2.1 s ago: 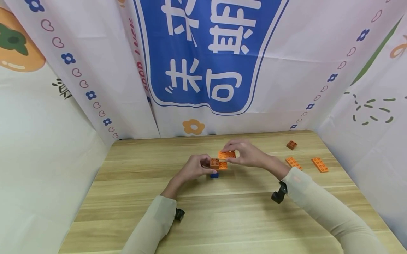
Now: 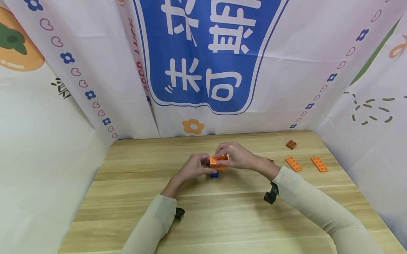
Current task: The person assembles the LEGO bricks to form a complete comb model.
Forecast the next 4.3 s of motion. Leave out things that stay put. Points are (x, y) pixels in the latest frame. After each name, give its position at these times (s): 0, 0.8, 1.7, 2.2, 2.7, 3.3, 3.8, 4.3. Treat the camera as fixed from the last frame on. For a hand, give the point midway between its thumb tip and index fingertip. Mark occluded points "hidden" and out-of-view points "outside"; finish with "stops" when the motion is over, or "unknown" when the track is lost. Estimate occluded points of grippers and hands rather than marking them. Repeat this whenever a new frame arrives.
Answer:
right hand: (209, 162) (209, 161) (209, 161) (209, 161) (212, 161) (222, 158) (235, 158) (248, 159)

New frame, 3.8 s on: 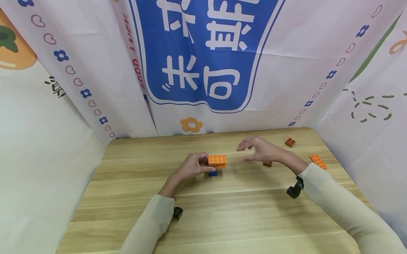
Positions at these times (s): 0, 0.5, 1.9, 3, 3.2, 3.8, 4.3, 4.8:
brown 2x2 LEGO brick: (267, 163) (267, 163) (268, 162) (266, 164) (265, 163) (260, 160) (253, 159) (245, 158)
right hand: (233, 156) (246, 158) (262, 162) (261, 164) (260, 164) (254, 161) (248, 160) (240, 159)

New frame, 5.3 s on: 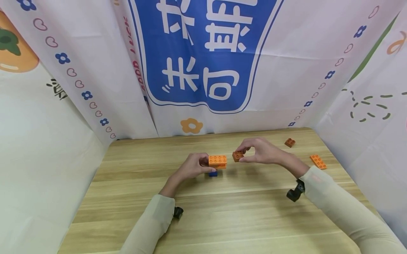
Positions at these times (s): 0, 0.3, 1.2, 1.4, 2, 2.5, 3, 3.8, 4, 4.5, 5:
brown 2x2 LEGO brick: (238, 156) (233, 155) (220, 155) (218, 155) (214, 156) stops
right hand: (232, 157) (227, 157) (214, 157) (212, 157) (208, 158) (207, 159) (207, 158) (207, 158) (207, 158) (207, 158) (214, 157)

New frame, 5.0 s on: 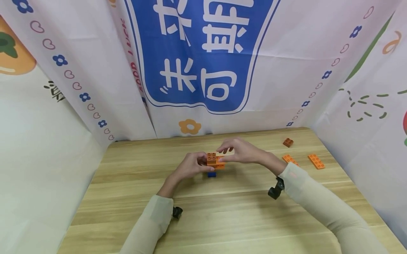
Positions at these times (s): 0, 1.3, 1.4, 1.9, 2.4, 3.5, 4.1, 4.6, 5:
right hand: (213, 157) (244, 157) (246, 157) (258, 157) (267, 159) (277, 162) (281, 162) stops

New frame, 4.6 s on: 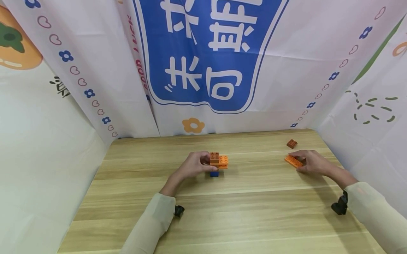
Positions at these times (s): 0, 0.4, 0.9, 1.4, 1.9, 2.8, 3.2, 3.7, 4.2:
orange 2x4 LEGO plate: (294, 162) (294, 162) (292, 162) (290, 162) (283, 162) (268, 163) (263, 161) (253, 160) (241, 159)
right hand: (286, 162) (285, 161) (283, 162) (281, 161) (273, 161) (259, 163) (253, 161) (244, 161) (233, 160)

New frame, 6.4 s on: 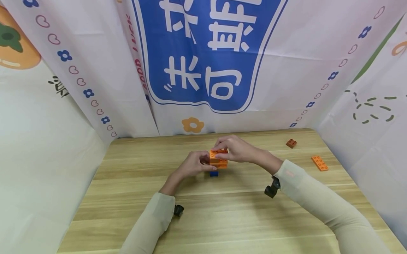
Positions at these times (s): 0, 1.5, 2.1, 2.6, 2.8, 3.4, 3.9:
right hand: (208, 154) (209, 153) (225, 150) (241, 152) (247, 153) (262, 151) (274, 148)

